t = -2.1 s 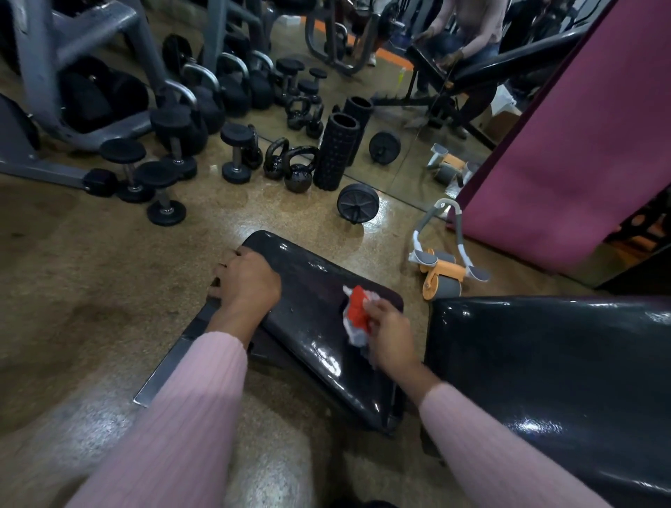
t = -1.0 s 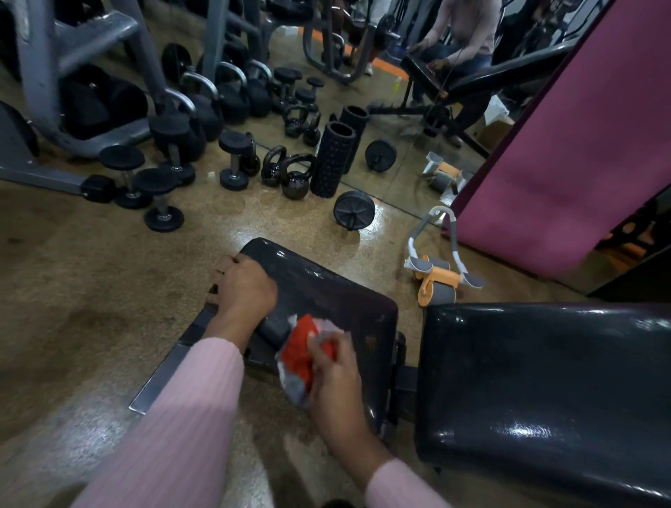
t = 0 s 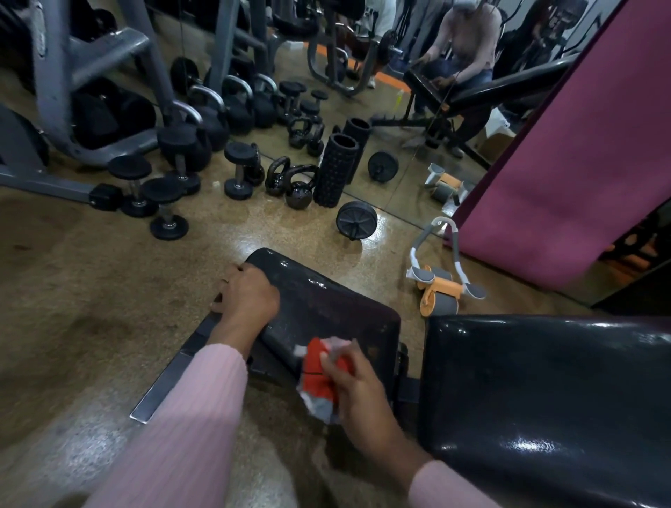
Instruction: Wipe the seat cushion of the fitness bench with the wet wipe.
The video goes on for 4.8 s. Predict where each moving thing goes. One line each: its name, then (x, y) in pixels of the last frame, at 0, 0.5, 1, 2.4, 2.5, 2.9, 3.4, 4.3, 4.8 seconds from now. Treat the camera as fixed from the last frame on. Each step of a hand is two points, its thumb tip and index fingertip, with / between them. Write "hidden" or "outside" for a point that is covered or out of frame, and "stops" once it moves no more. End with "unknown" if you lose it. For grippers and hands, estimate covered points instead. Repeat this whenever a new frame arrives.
red and white wet wipe: (322, 376) (331, 373) (340, 355) (321, 335) (309, 315) (332, 322) (321, 317) (329, 323) (316, 310)
left hand: (262, 290)/(245, 278) (257, 290)/(247, 282) (252, 289)/(244, 279) (247, 289)/(245, 278) (249, 291)/(247, 277) (252, 289)/(239, 278) (234, 285)/(239, 280) (247, 285)/(243, 283) (246, 285)/(242, 281)
right hand: (324, 370)/(333, 354) (335, 367)/(334, 353) (349, 355)/(346, 349) (326, 331)/(322, 319) (312, 312)/(312, 302) (336, 317)/(335, 308) (325, 313)/(323, 304) (336, 321)/(333, 312) (323, 310)/(315, 297)

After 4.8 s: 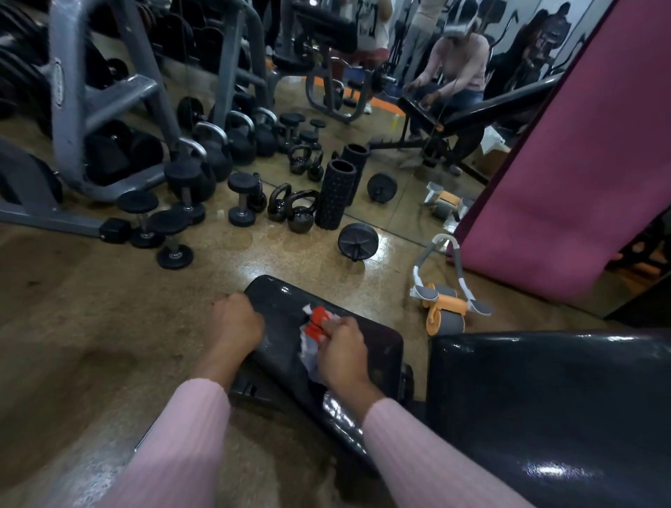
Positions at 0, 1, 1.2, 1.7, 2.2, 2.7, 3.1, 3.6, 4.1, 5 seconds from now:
red and white wet wipe: (316, 334) (280, 322) (285, 361) (316, 345) (332, 322) (291, 298) (289, 310) (285, 326) (321, 396) (280, 316)
left hand: (246, 313)/(242, 309) (245, 310)/(245, 309) (243, 312)/(243, 310) (240, 312)/(245, 307) (236, 311)/(235, 294) (238, 311)/(233, 288) (232, 310)/(225, 290) (255, 293)/(255, 298) (243, 296)/(248, 298) (249, 293)/(250, 297)
right hand: (323, 335)/(315, 322) (294, 320)/(287, 308) (298, 359)/(281, 351) (327, 343)/(317, 332) (336, 320)/(331, 312) (292, 302)/(288, 284) (293, 313)/(289, 289) (258, 352)/(245, 335) (310, 423)/(289, 399) (256, 337)/(244, 313)

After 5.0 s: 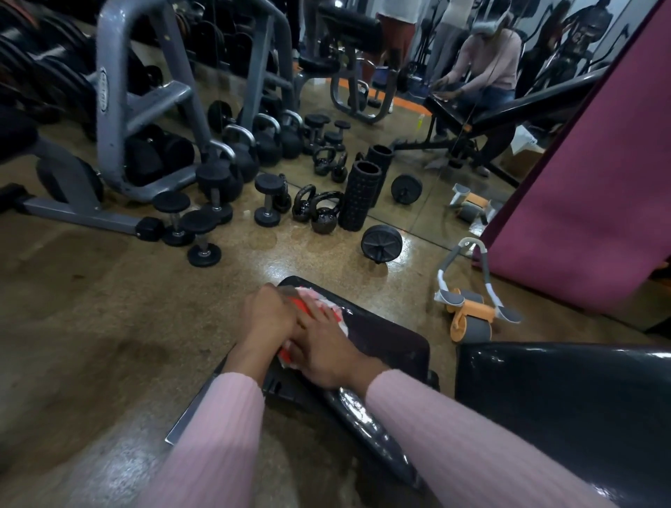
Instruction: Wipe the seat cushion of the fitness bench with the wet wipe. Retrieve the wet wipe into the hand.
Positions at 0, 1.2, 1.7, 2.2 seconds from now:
red and white wet wipe: (308, 317) (427, 383) outside outside
left hand: (279, 294)/(279, 297) (391, 343)/(372, 316) outside outside
right hand: (285, 337)/(273, 313) (432, 396)/(417, 360) outside outside

